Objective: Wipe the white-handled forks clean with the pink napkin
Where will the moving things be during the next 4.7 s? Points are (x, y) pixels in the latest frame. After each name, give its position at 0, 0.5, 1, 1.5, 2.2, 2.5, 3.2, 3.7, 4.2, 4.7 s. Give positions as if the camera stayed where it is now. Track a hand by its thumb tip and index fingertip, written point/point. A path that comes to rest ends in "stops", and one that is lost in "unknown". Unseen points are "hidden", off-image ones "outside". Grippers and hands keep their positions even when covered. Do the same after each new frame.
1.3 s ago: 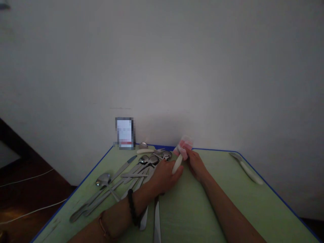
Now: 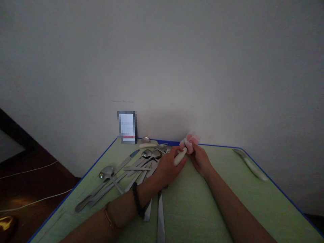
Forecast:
pink and white napkin: (189, 142) (198, 141) (186, 145) (186, 150) (193, 164) stops
white-handled fork: (183, 154) (182, 148) (174, 140) (179, 140) (193, 151) (218, 137) (233, 161) (234, 165) (238, 161) (240, 160)
left hand: (184, 159)/(182, 151) (185, 157)/(184, 152) (174, 151)/(173, 144) (178, 151)/(180, 145) (188, 164)/(189, 157) (188, 170)/(190, 165) stops
right hand: (189, 141)/(185, 145) (200, 139)/(194, 137) (187, 141)/(185, 139) (188, 144)/(188, 136) (199, 140)/(193, 144) (216, 133)/(208, 138) (233, 164)/(232, 158) (238, 166)/(237, 163) (247, 171)/(239, 164) (250, 170)/(240, 163)

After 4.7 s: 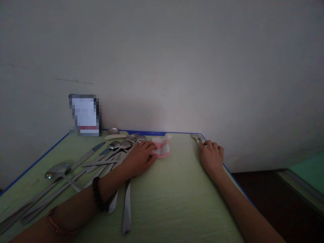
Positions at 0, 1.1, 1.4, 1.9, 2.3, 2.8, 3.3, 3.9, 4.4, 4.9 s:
pink and white napkin: (161, 147) (152, 148) (155, 146) (162, 142) (168, 137) (172, 137) (163, 138) (162, 141) (162, 145) (160, 146)
white-handled fork: (120, 136) hidden hidden hidden (142, 128) (150, 146) (149, 139) (150, 142) (152, 147) (153, 147)
right hand: (203, 147)/(198, 143) (155, 157)/(153, 150) (152, 156)/(152, 151) (172, 137)/(169, 138) (176, 135)/(174, 133) (180, 135)/(179, 132) (173, 135)/(171, 135) (170, 135)/(166, 132) (168, 140)/(163, 137) (167, 142)/(162, 138)

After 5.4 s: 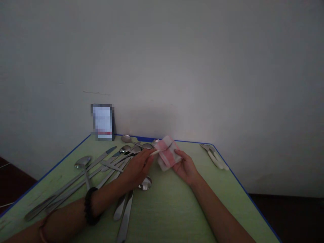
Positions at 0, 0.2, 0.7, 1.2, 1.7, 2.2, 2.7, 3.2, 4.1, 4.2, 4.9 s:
right hand: (173, 150)/(169, 147) (173, 150)/(169, 146) (174, 151)/(169, 146) (176, 155)/(173, 140) (175, 157)/(173, 141) (175, 157)/(172, 141) (175, 149)/(169, 147) (177, 146)/(174, 146) (179, 147)/(177, 147) (177, 149)/(177, 149) (179, 146)/(175, 145)

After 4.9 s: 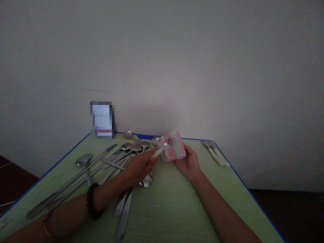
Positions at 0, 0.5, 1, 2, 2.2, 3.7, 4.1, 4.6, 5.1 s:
right hand: (179, 143)/(176, 142) (173, 147)/(171, 141) (171, 147)/(169, 144) (174, 143)/(168, 144) (176, 142)/(170, 142) (178, 141)/(171, 141) (179, 141)/(173, 139) (178, 141)/(173, 140) (176, 142)/(171, 140)

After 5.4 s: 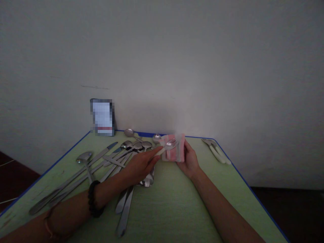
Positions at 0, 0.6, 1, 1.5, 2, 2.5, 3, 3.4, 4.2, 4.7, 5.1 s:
left hand: (159, 156)/(163, 147) (159, 157)/(163, 147) (159, 157)/(163, 147) (159, 157)/(162, 148) (159, 157)/(163, 147) (159, 157)/(159, 152) (158, 158)/(158, 158) (158, 156)/(157, 157) (160, 158)/(154, 164) stops
right hand: (180, 139)/(175, 137) (178, 140)/(173, 138) (180, 140)/(174, 137) (180, 138)/(173, 138) (183, 138)/(176, 137) (174, 143)/(170, 139) (175, 141)/(172, 139) (176, 139)/(169, 141) (184, 137)/(175, 135) (180, 139)/(173, 138) (181, 138)/(174, 138)

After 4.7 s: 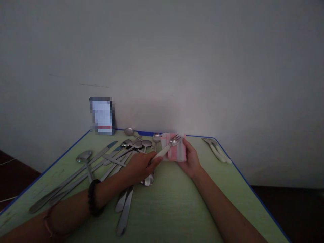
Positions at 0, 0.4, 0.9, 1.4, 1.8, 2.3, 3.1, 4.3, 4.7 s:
pink and white napkin: (174, 147) (174, 147) (176, 147) (174, 147) (175, 146) (169, 147) (170, 146) (167, 142) (167, 144)
white-handled fork: (168, 147) (167, 148) (167, 148) (167, 147) (165, 145) (165, 143) stops
right hand: (180, 138)/(174, 137) (181, 137)/(174, 137) (183, 137)/(176, 136) (182, 137)/(174, 136) (180, 144)/(178, 142) (175, 141)/(169, 139) (178, 139)/(169, 136) (177, 135)/(168, 132) (176, 135)/(166, 131)

